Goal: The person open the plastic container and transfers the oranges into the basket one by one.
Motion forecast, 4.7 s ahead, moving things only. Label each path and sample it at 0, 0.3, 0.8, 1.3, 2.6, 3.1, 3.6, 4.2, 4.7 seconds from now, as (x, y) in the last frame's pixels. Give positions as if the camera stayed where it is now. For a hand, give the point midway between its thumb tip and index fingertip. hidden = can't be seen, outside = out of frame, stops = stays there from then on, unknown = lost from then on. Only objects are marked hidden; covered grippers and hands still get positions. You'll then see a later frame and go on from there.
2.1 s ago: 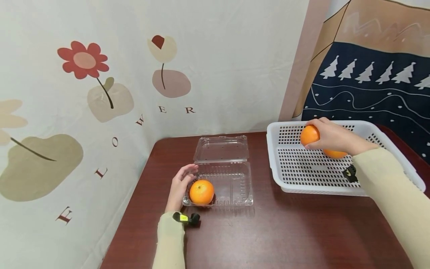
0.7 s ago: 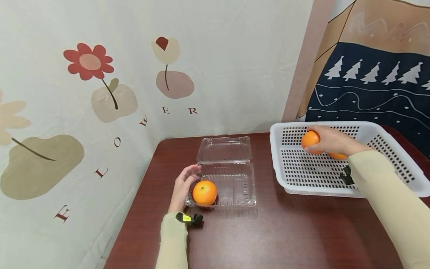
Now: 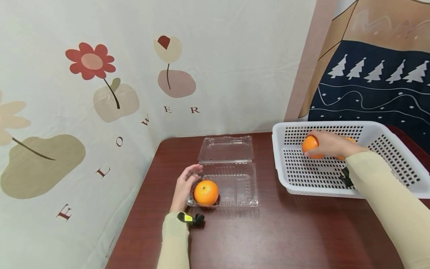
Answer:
orange: (314, 147) (314, 148) (313, 149) (315, 151) (317, 154) stops
right hand: (301, 146) (301, 146) (301, 147) (302, 149) (303, 150) (303, 150) (305, 150) (307, 144) (305, 137)

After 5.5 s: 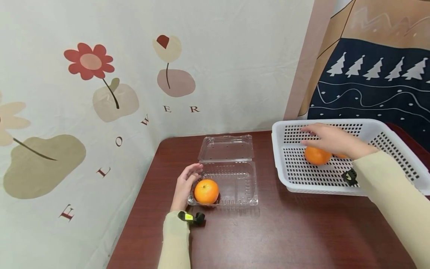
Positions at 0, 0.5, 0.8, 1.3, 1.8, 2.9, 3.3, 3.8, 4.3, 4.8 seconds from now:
right hand: (296, 137) (289, 138) (285, 139) (278, 141) (270, 145) (244, 158) (238, 162) (232, 164) (227, 161) (227, 163)

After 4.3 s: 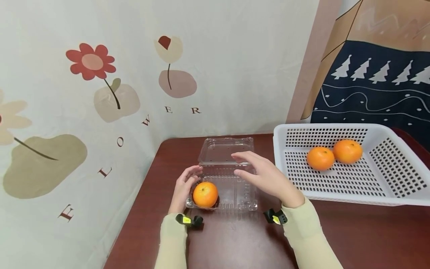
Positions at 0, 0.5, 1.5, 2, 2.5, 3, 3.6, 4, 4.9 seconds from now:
right hand: (227, 165) (227, 167) (213, 180) (208, 185) (205, 188) (202, 192) (200, 194) stops

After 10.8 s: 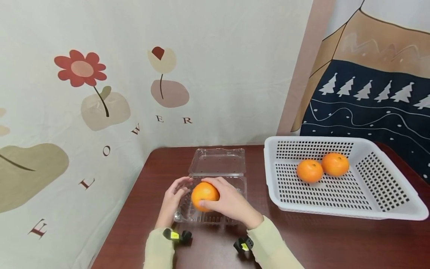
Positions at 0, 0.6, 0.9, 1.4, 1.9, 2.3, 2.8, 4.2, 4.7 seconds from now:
orange: (205, 197) (210, 192) (212, 190) (212, 189) (218, 184) (221, 182) (225, 181) (234, 177) (240, 175)
right hand: (194, 191) (199, 186) (201, 185) (201, 183) (206, 180) (210, 178) (214, 177) (224, 172) (230, 170)

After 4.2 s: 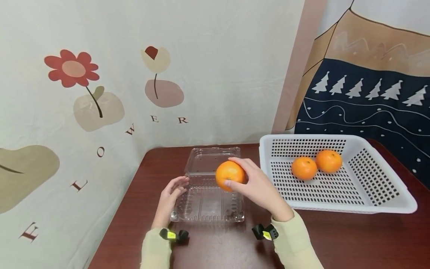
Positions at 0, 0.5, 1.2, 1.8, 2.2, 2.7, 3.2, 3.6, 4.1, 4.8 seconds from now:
orange: (230, 176) (236, 174) (246, 171) (249, 169) (250, 167) (255, 168) (262, 169) (271, 170) (283, 170) (302, 165)
right hand: (220, 171) (226, 169) (237, 165) unknown

